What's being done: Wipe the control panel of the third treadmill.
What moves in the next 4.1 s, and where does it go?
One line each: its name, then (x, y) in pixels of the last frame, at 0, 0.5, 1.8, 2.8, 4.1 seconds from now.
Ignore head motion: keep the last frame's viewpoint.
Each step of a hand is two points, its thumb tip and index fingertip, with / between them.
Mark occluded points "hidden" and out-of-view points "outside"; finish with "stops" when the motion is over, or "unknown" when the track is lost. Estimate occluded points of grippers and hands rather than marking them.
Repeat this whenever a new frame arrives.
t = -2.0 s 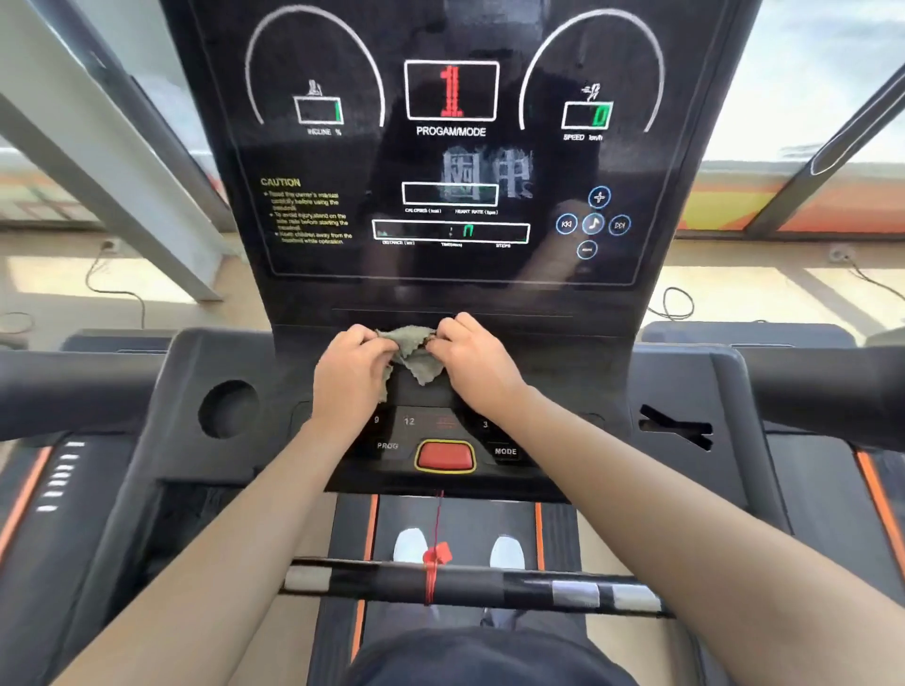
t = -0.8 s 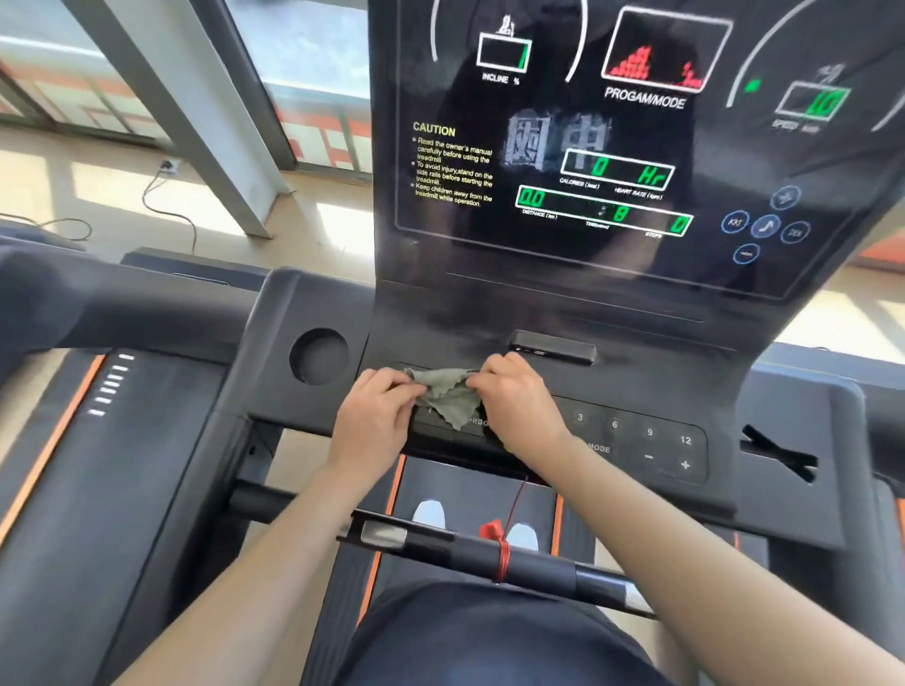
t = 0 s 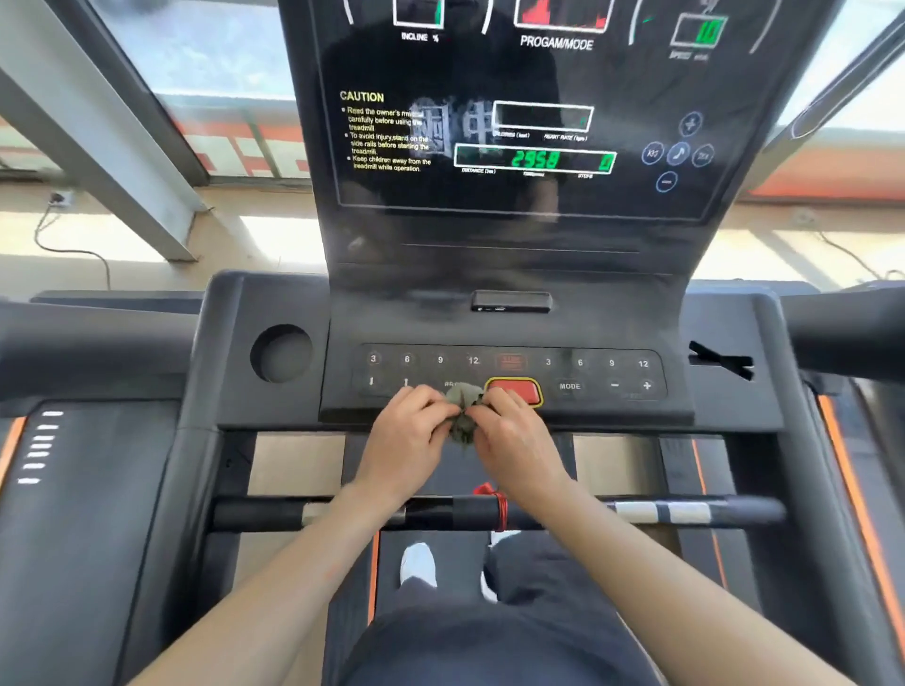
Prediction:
gray-green cleaning cloth: (462, 409) (514, 401) (581, 392) (642, 400) (591, 371)
left hand: (442, 420)/(452, 408) (495, 411)/(503, 408) (490, 435)/(497, 397) (505, 439)/(499, 396) (502, 439)/(498, 395)
right hand: (490, 423)/(479, 424) (537, 426)/(524, 414) (563, 425)/(553, 392) (631, 407)/(654, 381) (557, 386)/(568, 342)

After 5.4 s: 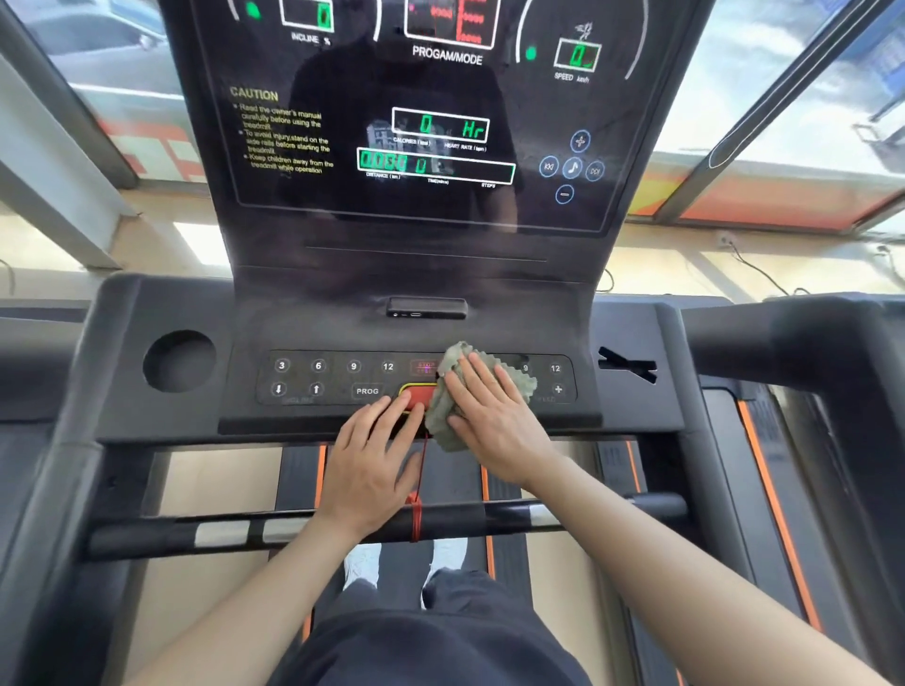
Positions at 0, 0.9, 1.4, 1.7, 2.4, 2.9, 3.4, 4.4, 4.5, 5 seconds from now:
gray-green cleaning cloth: (475, 392) (424, 420) (364, 401) (347, 393) (296, 390) (338, 390) (353, 386) (290, 395) (304, 391) (301, 374)
left hand: (412, 446)/(412, 405) (385, 451)/(376, 404) (376, 442)/(378, 402) (365, 416)/(358, 374) (314, 428)/(310, 382) (354, 427)/(355, 385) (369, 422)/(374, 382) (287, 414)/(291, 391) (294, 417)/(296, 397) (334, 405)/(316, 364)
right hand: (454, 414)/(453, 372) (433, 441)/(395, 417) (403, 434)/(388, 391) (440, 438)/(427, 399) (436, 441)/(432, 399) (424, 444)/(431, 403) (421, 443)/(431, 401) (426, 444)/(428, 403) (428, 440)/(428, 403) (444, 447)/(433, 408)

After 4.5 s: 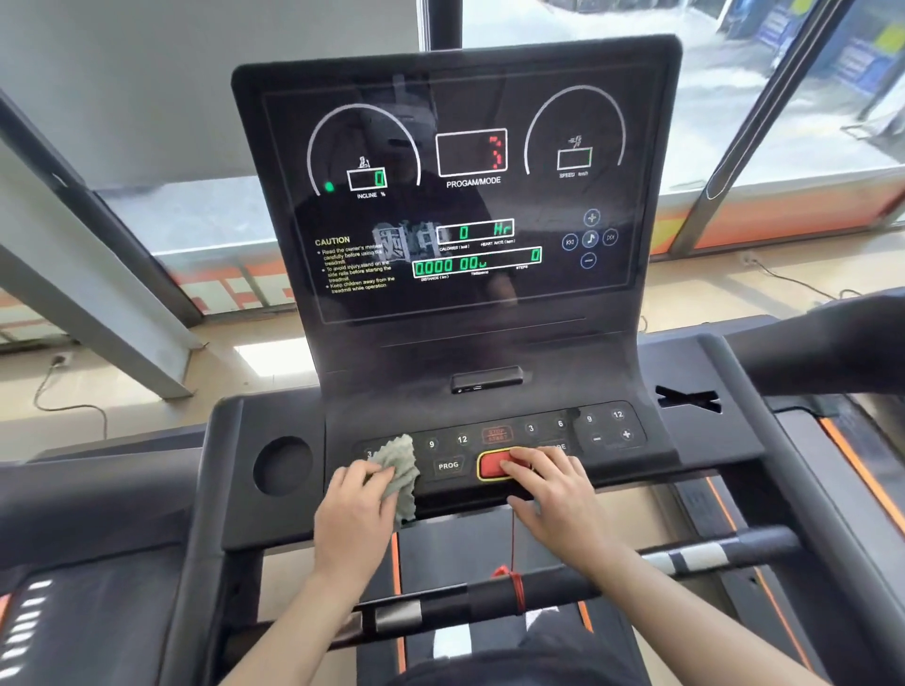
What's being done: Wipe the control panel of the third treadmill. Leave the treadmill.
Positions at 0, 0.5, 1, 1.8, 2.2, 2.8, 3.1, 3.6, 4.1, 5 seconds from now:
gray-green cleaning cloth: (392, 474) (389, 458) (405, 476) (512, 537) (488, 625) outside outside hidden hidden hidden
left hand: (387, 501)/(385, 481) (423, 482)/(398, 447) (431, 513)/(419, 474) (504, 539)/(509, 522) (507, 639)/(478, 620) outside outside unknown
right hand: (513, 504)/(506, 467) (529, 508)/(512, 470) (531, 503)/(512, 469) (515, 535)/(502, 516) (490, 606)/(492, 616) outside outside unknown

